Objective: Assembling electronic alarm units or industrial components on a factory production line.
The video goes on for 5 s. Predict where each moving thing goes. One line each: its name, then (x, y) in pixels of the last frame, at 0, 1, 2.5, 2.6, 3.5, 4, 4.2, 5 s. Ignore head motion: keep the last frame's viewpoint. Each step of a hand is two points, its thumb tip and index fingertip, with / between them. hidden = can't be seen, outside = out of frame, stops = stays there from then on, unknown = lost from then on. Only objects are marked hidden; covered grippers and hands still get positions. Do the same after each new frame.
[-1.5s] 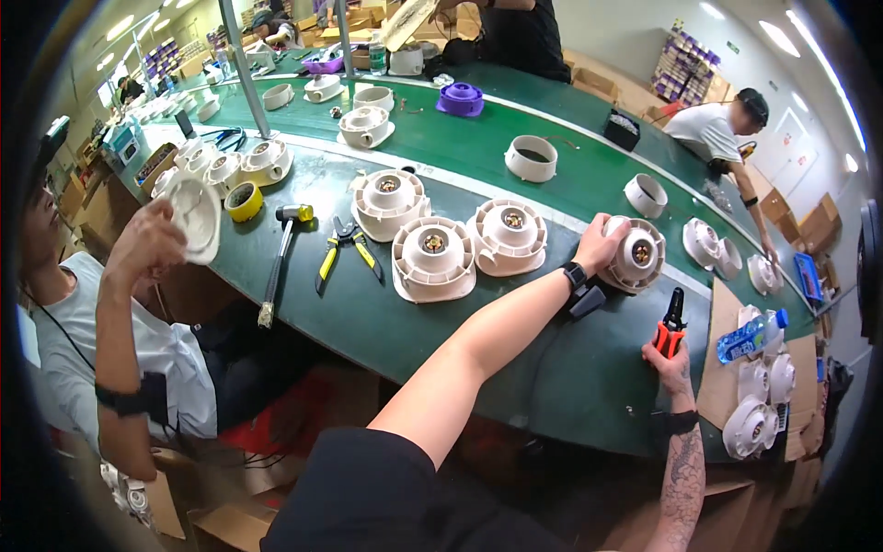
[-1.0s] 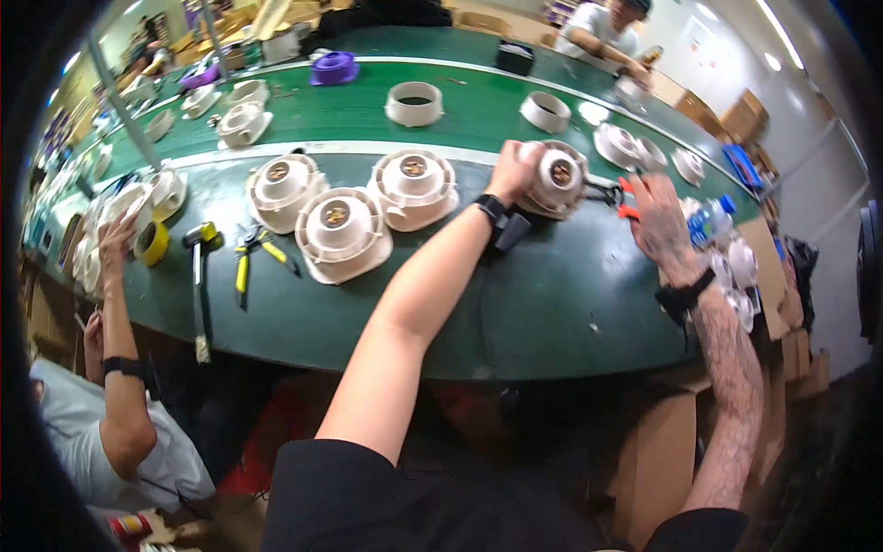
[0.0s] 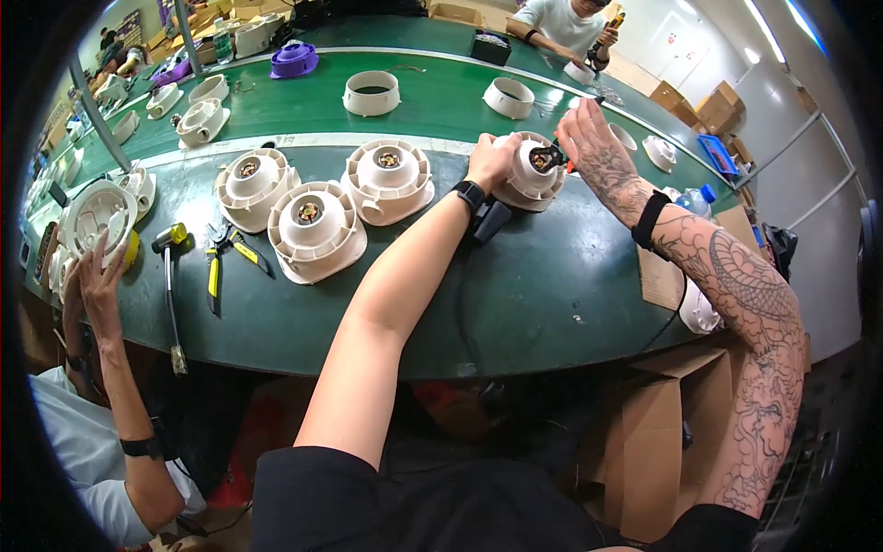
red-handled pliers: (564, 155) (563, 149) (576, 173) (563, 201) (605, 223) (536, 141) (534, 126) (533, 132)
white round plastic housing: (534, 168) (537, 167) (549, 124) (550, 128) (491, 128) (430, 78) stops
white round plastic housing: (605, 122) (605, 122) (605, 122) (605, 122) (605, 122) (605, 122) (605, 122) (515, 101)
small metal connector with wire: hidden hidden hidden hidden (591, 185) (500, 123) (384, 124) (384, 124)
left hand: (519, 134)/(499, 143) (519, 132)/(494, 142) (563, 145)/(535, 114) (561, 145)/(532, 113) (499, 137)/(466, 114) (502, 152)/(489, 138) (509, 160)/(502, 158) (502, 129)/(483, 131)
right hand: (583, 142)/(568, 118) (570, 137)/(570, 118) (569, 211)/(577, 204) (558, 216)/(559, 217) (585, 241)/(597, 245) (510, 161)/(531, 158) (523, 149)/(537, 135) (524, 165)/(529, 139)

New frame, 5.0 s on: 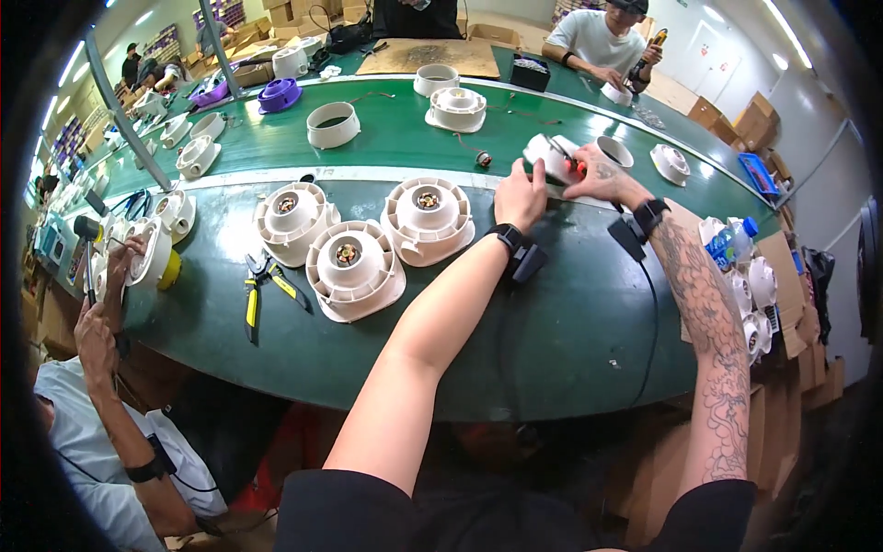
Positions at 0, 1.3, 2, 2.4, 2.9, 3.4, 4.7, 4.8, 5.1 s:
red-handled pliers: (575, 163) (600, 171) (615, 246) (580, 234) (599, 244) (620, 235) (602, 201) (611, 213) (625, 241)
white round plastic housing: (552, 157) (560, 188) (585, 167) (588, 157) (604, 157) (604, 144) (567, 160) (571, 155) (528, 156)
small metal connector with wire: hidden hidden hidden hidden hidden hidden (574, 182) (578, 191) (592, 212)
left hand: (544, 161)/(525, 162) (543, 163)/(535, 155) (606, 188)/(587, 151) (619, 176)/(594, 139) (618, 176)/(586, 142) (611, 162)/(577, 135) (579, 148)/(537, 140) (584, 151)/(542, 139) (506, 128)/(476, 147)
right hand: (567, 199)/(571, 170) (605, 168)/(607, 158) (596, 256)/(613, 262) (584, 243)/(581, 237) (589, 247)/(588, 243) (625, 253)/(635, 248) (613, 228)/(611, 219) (613, 244)/(610, 237) (611, 262)/(622, 256)

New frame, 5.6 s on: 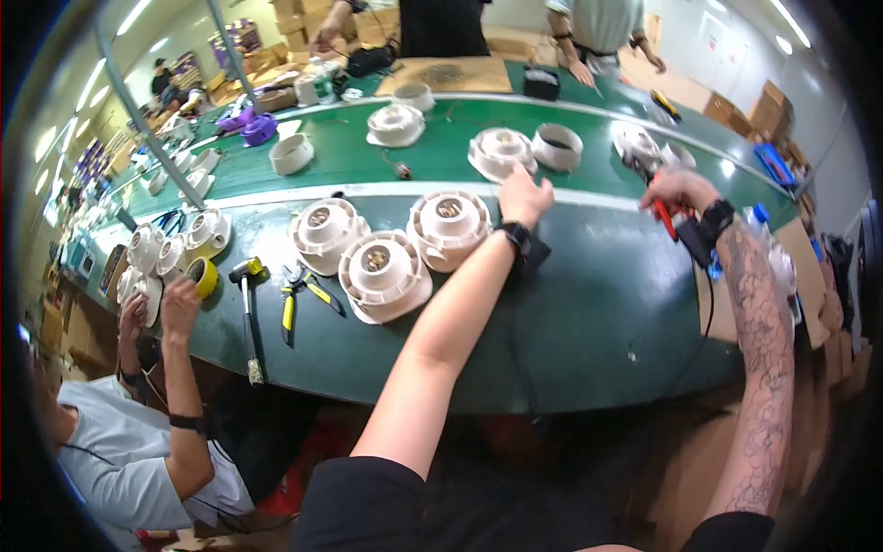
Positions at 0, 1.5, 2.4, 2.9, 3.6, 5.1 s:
red-handled pliers: (660, 200) (632, 218) (617, 188) (606, 170) (657, 239) (622, 227)
white round plastic housing: (635, 142) (635, 142) (607, 134) (556, 140) (607, 200) (630, 194)
small metal connector with wire: (632, 161) hidden (442, 170) stops
left hand: (551, 184)/(529, 174) (576, 208)/(574, 211) (579, 210)/(577, 213) (559, 170)/(552, 182) (566, 187)/(573, 194) (564, 172)/(552, 168)
right hand: (642, 207)/(654, 212) (640, 195)/(636, 199) (596, 155)/(601, 142) (597, 187)/(598, 171) (644, 258)/(657, 241) (630, 245)/(636, 216)

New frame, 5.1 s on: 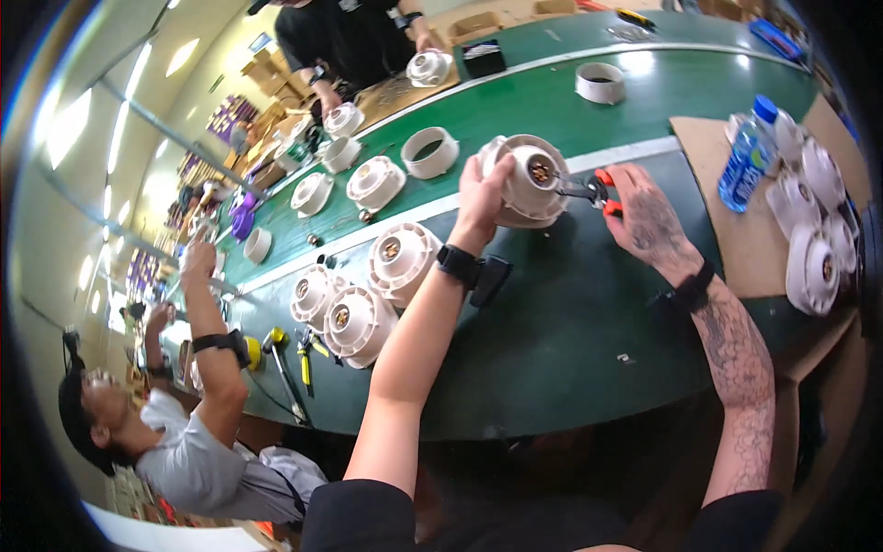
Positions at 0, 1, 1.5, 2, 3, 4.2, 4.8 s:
red-handled pliers: (599, 192) (608, 216) (596, 237) (588, 247) (582, 257) (589, 248) (590, 255)
white round plastic housing: (526, 179) (564, 185) (558, 192) (549, 206) (524, 215) (547, 204) (556, 207)
left hand: (510, 154)/(504, 152) (564, 176)/(533, 150) (560, 185)/(532, 154) (555, 195)/(527, 167) (415, 82)/(428, 131) (529, 173)/(511, 166) (549, 189)/(519, 176)
right hand: (616, 211)/(611, 174) (605, 237)/(623, 197) (596, 260)/(613, 216) (586, 272)/(600, 228) (574, 266)/(585, 233) (587, 267)/(605, 229) (583, 273)/(590, 234)

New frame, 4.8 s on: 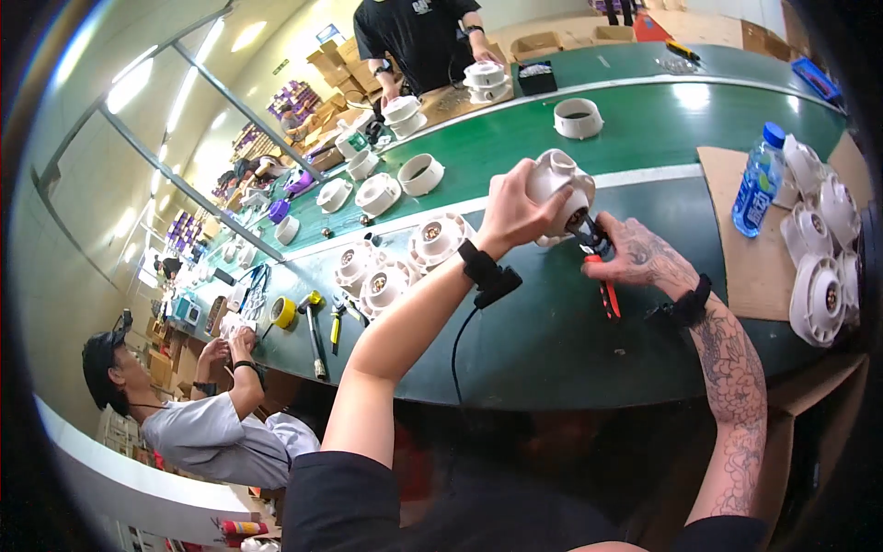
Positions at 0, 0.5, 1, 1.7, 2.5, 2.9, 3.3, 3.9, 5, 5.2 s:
red-handled pliers: (597, 251) (592, 248) (602, 251) (612, 236) (647, 197) (629, 227) stops
white round plastic housing: (560, 195) (554, 181) (472, 147) (469, 197) hidden hidden hidden (449, 177) hidden hidden
left hand: (567, 190)/(543, 179) (555, 187)/(528, 170) (478, 144)/(452, 138) (513, 175)/(523, 173) (461, 516)/(463, 518) (484, 458)/(492, 456) (422, 472)/(422, 466) (480, 436)/(481, 431) (417, 419)/(423, 420) (430, 467)/(443, 472)
right hand: (590, 267)/(602, 237) (582, 251)/(588, 237) (589, 249)/(597, 227) (598, 205)/(601, 220) (632, 187)/(639, 179) (688, 274)/(689, 241) (677, 278)/(684, 244) (689, 432)/(698, 420) (633, 498)/(638, 501) (551, 482)/(559, 481)

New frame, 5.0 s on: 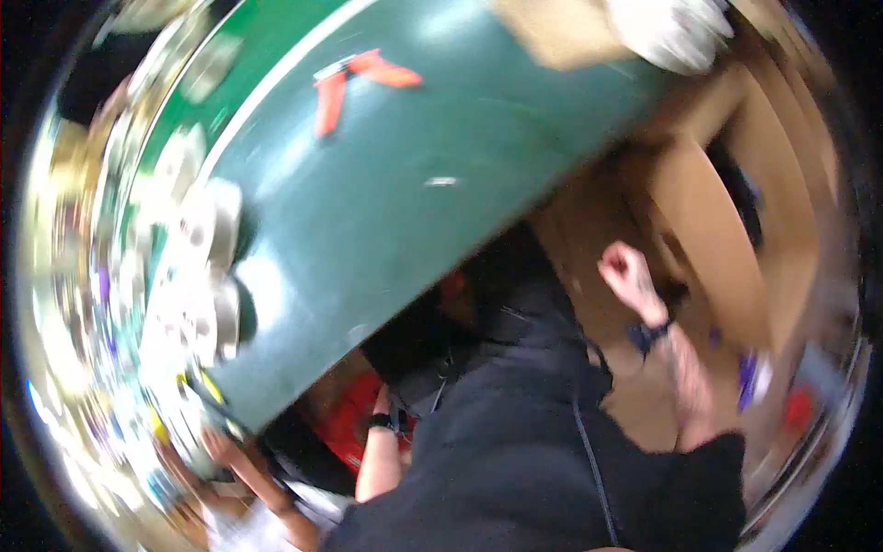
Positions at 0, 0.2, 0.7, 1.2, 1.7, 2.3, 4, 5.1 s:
large cardboard box of white housings: (554, 473) (554, 473) (554, 473) (510, 474) (503, 511) (481, 515) stops
cardboard box of purple and white housings: hidden hidden hidden hidden hidden (708, 380) (647, 416) (619, 423)
left hand: (383, 376)/(387, 371) (436, 394)/(446, 386) (476, 382)/(482, 371) (476, 416)/(480, 412) (450, 453)/(451, 450) (654, 412)/(671, 409) (613, 463)/(610, 460) (513, 431)/(514, 426)
right hand: (600, 267)/(607, 265) (543, 327)/(548, 319) (394, 281)/(327, 260) (346, 294)/(274, 319) (327, 265)/(277, 302) (310, 324)/(272, 336) (302, 335)/(286, 360) (315, 339)/(298, 353)

